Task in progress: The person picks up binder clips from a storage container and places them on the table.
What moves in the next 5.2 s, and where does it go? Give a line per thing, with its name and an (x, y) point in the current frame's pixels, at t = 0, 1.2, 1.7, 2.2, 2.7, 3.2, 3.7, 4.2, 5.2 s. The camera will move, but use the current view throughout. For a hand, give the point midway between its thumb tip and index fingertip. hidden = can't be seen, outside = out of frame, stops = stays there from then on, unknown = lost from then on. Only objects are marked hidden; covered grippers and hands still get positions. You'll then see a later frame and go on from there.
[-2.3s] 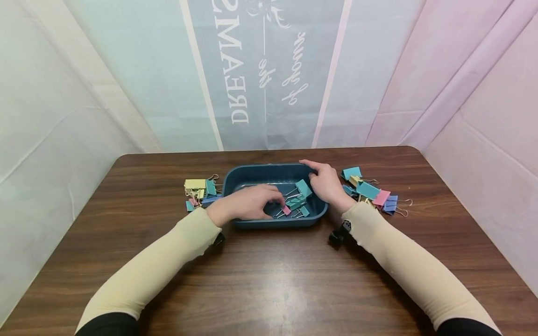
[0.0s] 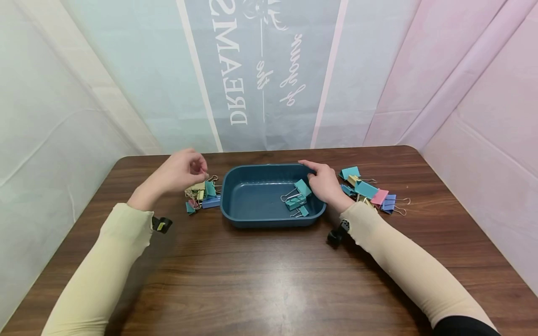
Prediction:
bunch of teal binder clips: (295, 203) (295, 203) (295, 203) (296, 204) (293, 208) (287, 205) (268, 196) (250, 195) (199, 178)
small teal binder clip: (303, 211) (303, 211) (303, 211) (303, 211) (303, 212) (298, 208) (281, 198) (262, 198) (263, 208)
left hand: (206, 176) (239, 186) (287, 206) (302, 209) (299, 211) (293, 208) (274, 197) (256, 196) (202, 181)

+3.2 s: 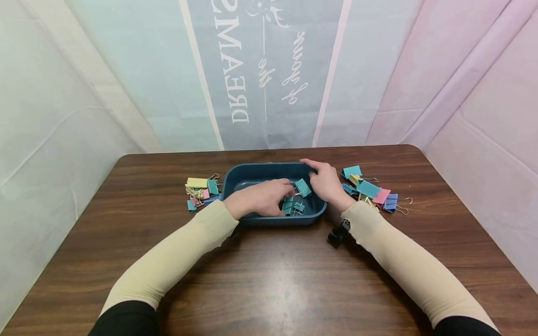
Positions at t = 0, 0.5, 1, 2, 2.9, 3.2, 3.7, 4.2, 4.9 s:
bunch of teal binder clips: (288, 204) (270, 195) (252, 194) (200, 176) (204, 193) stops
small teal binder clip: (299, 207) (282, 197) (263, 197) (264, 207) stops
left hand: (295, 207) (275, 196) (258, 195) (204, 180) (197, 183) (208, 178) (260, 195) (272, 208) (272, 211)

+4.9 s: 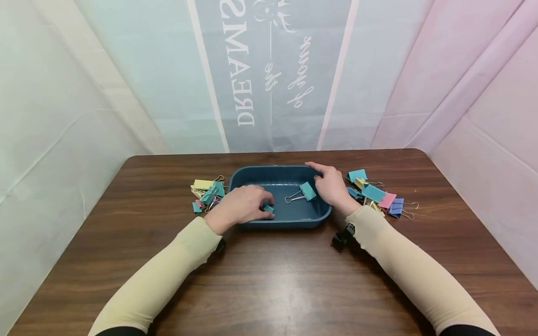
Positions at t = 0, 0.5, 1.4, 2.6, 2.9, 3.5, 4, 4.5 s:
small teal binder clip: (269, 209) (267, 210) (238, 187) (192, 201) stops
left hand: (277, 213) (274, 214) (242, 191) (190, 199) (197, 185) (271, 200) (312, 195) (317, 198)

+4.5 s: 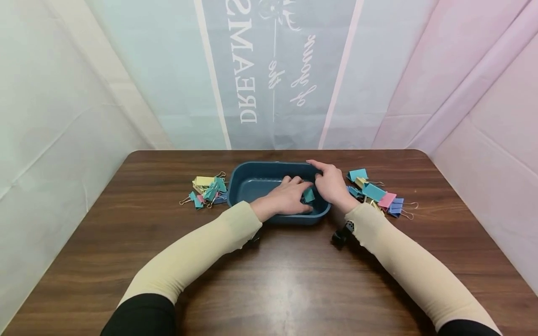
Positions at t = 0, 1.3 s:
large teal binder clip: (308, 196) (237, 171)
left hand: (317, 197) (246, 172)

